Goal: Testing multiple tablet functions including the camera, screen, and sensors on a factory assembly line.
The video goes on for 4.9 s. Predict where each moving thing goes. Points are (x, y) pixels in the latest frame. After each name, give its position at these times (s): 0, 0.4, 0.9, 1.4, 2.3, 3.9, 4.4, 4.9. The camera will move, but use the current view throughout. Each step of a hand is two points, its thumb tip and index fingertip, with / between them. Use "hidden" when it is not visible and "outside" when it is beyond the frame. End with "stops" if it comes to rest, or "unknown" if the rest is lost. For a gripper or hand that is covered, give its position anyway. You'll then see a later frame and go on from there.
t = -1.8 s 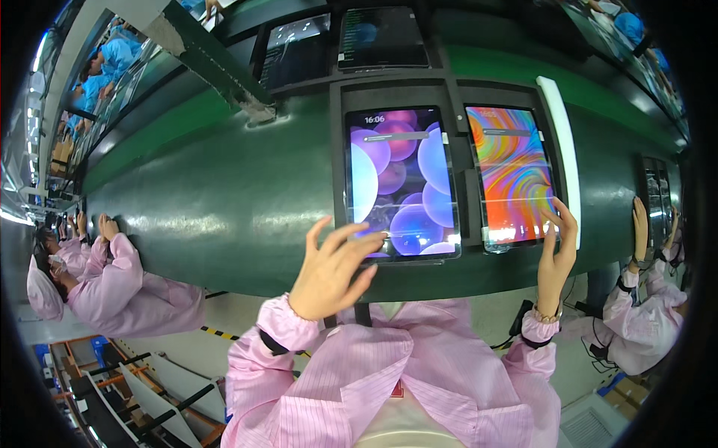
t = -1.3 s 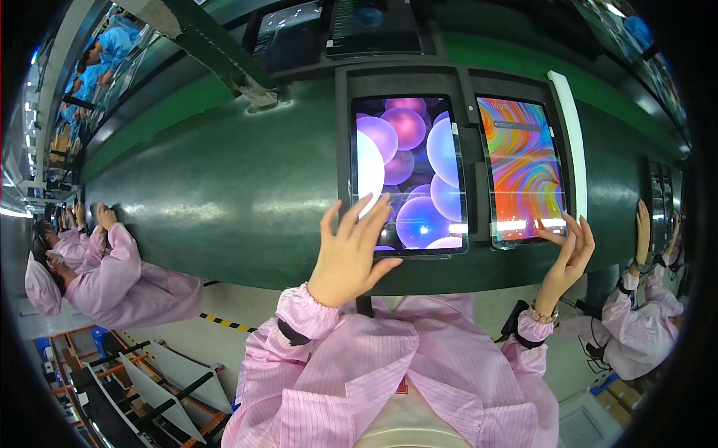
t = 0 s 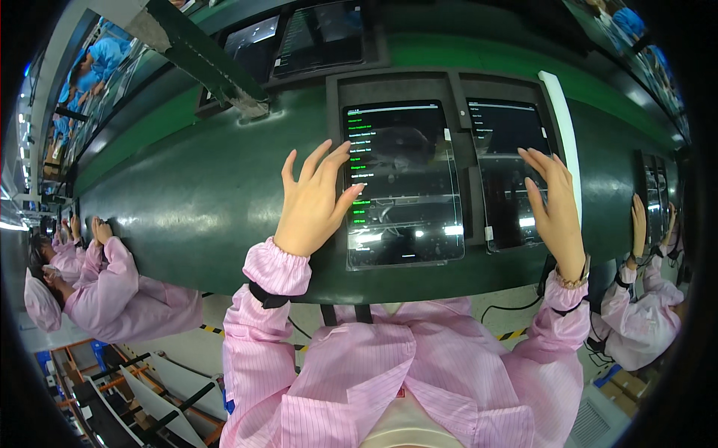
long white foam strip: (567, 146) (567, 146) (567, 146) (567, 146) (567, 146) (454, 161) (552, 147) (555, 148)
left hand: (358, 188)/(345, 156) (336, 215)/(327, 185) unknown
right hand: (536, 180)/(536, 151) (510, 145)/(499, 115) (538, 157)/(535, 125) (523, 166)/(515, 135) (530, 184)/(516, 150) (459, 263)/(472, 217) (555, 232)/(568, 200) (563, 233)/(576, 204)

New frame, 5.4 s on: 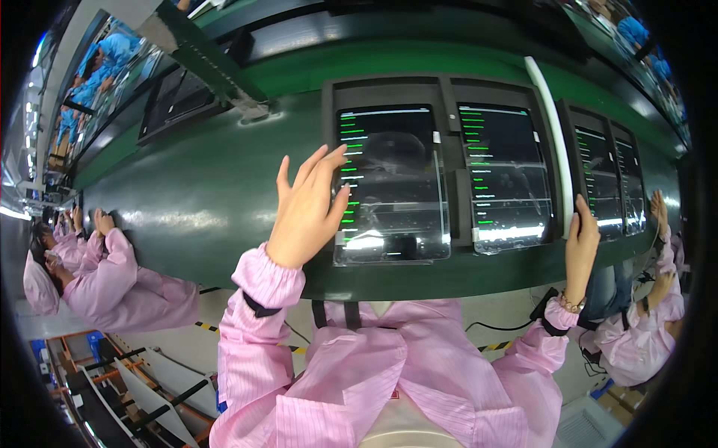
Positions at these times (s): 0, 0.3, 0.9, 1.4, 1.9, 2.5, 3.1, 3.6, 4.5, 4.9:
black tablet: (392, 183) (392, 183) (392, 183) (392, 183) (397, 180) (396, 185) (380, 204) (320, 122) (297, 2) (319, 9)
long white foam strip: (559, 143) (554, 129) (559, 145) stops
left hand: (342, 191)/(343, 161) (334, 176)/(338, 155) (334, 185)/(330, 164) (325, 259)/(314, 231) (340, 197)/(353, 199) (331, 228)/(350, 218) (305, 243)/(330, 236) (272, 209)/(289, 192) (251, 117)/(257, 86) (245, 115)/(248, 86)
right hand: (578, 215)/(582, 196) (565, 184)/(566, 160) (520, 170)/(509, 139) (516, 180)/(505, 155) (525, 197)/(518, 168) (492, 107)/(485, 70) (485, 67)/(464, 90) (441, 46)/(372, 64) outside outside

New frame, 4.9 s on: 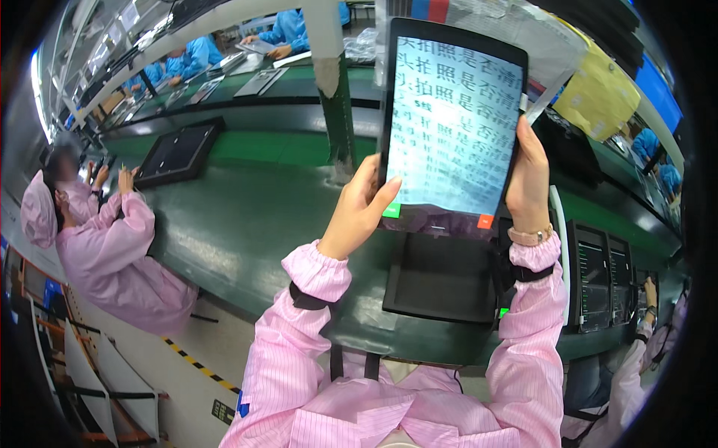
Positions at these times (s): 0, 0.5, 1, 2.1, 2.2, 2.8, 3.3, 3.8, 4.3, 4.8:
black tablet: (453, 129) (458, 178) (472, 178) (453, 169) (453, 170) (458, 170) (469, 213) (498, 258) (479, 245) (488, 237)
black tablet: (505, 297) (505, 297) (505, 297) (505, 297) (505, 297) (505, 297) (505, 297) (505, 297) (505, 297) (543, 261)
left hand: (398, 178)/(394, 159) (403, 163)/(400, 185) (399, 256)/(373, 196) (374, 272)/(353, 221) (374, 272)/(353, 221) (371, 273)/(349, 220) (379, 238)/(397, 226) (411, 270)/(423, 269) (407, 244)/(422, 247) (425, 245)/(411, 210)
right hand: (524, 118)/(503, 109) (533, 171)/(513, 160) (545, 181)/(523, 158) (548, 169)/(525, 150) (548, 168)/(524, 149) (549, 171)/(522, 149) (537, 209)/(506, 192) (589, 232)/(565, 207) (562, 290)/(562, 289) (560, 282)/(555, 284)

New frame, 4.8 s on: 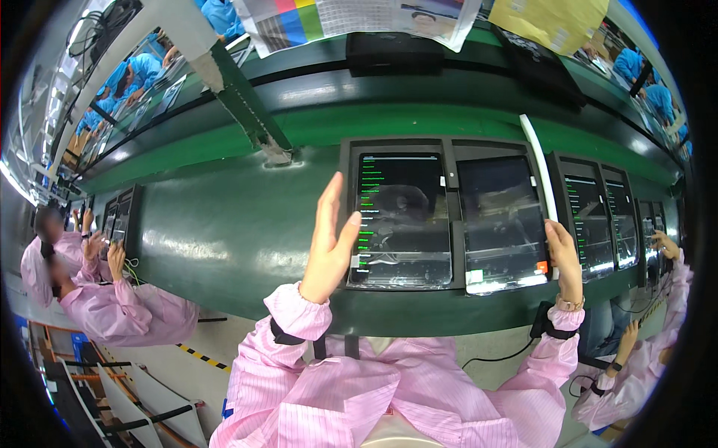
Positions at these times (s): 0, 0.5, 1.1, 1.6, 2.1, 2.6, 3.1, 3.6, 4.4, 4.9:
black tablet: (504, 223) (467, 228) (366, 242) (333, 227) (318, 162) (312, 79) (314, 84) (322, 141) (330, 132) (306, 135)
left hand: (358, 219)/(337, 181) (412, 244)/(411, 213) (333, 259)/(339, 234) (309, 246)/(317, 223) (277, 215)/(273, 171) (296, 169)/(298, 140) (283, 165)/(285, 138) (264, 135)/(278, 154) (314, 239)/(270, 163) (313, 264)/(262, 200)
right hand: (548, 229)/(543, 231) (540, 219)/(524, 220) (462, 161)/(460, 110) (430, 194)/(436, 208) (439, 116)/(402, 113) (416, 27)/(389, 30) (428, 35)/(396, 35) (445, 98)/(416, 93) (472, 101)/(435, 87) (471, 100)/(427, 81)

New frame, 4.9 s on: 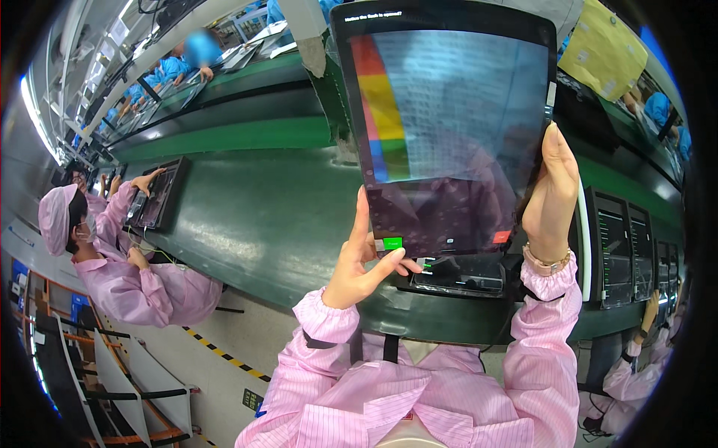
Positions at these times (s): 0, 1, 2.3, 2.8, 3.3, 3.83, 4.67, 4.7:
black tablet: (460, 276) (460, 276) (460, 276) (460, 276) (432, 187) (431, 116) (411, 110) (411, 110)
black tablet: (447, 129) (440, 130) (539, 242) (544, 233) (532, 194) (506, 129) (483, 123) (483, 123)
black two-slot foam tray: (488, 274) (488, 274) (488, 274) (488, 274) (471, 193) (464, 121) (446, 119) (446, 119)
left hand: (399, 254)/(359, 186) (388, 249)/(351, 185) (506, 231)/(517, 228) (534, 219)/(536, 224) unknown
right hand: (558, 129)/(526, 109) (548, 125)/(514, 114) (618, 275)/(613, 260) (513, 316)/(496, 313) (516, 229)/(489, 236) (492, 150)/(477, 155) (494, 160)/(485, 159) (495, 160)/(486, 160)

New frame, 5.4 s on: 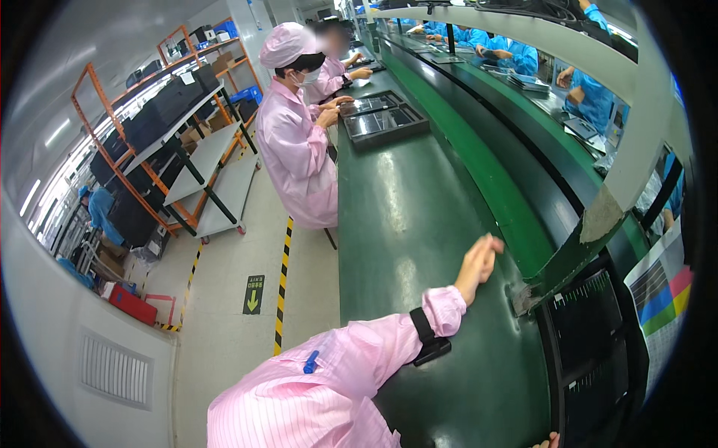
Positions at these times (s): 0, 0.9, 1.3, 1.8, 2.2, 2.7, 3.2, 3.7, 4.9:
left hand: (488, 234)/(501, 248) (336, 290)/(438, 135) (336, 282)/(447, 137) (572, 287)/(575, 224) (571, 284)/(569, 226) (568, 291)/(568, 227) (566, 292)/(570, 225) (566, 291)/(571, 222) (562, 304)/(572, 231)
right hand: (554, 440)/(555, 430) outside/(552, 434) outside/(551, 432) (552, 441)/(555, 430) outside/(552, 432) outside/(552, 434) outside/(552, 435) (557, 437)/(555, 431) (552, 440)/(551, 433)

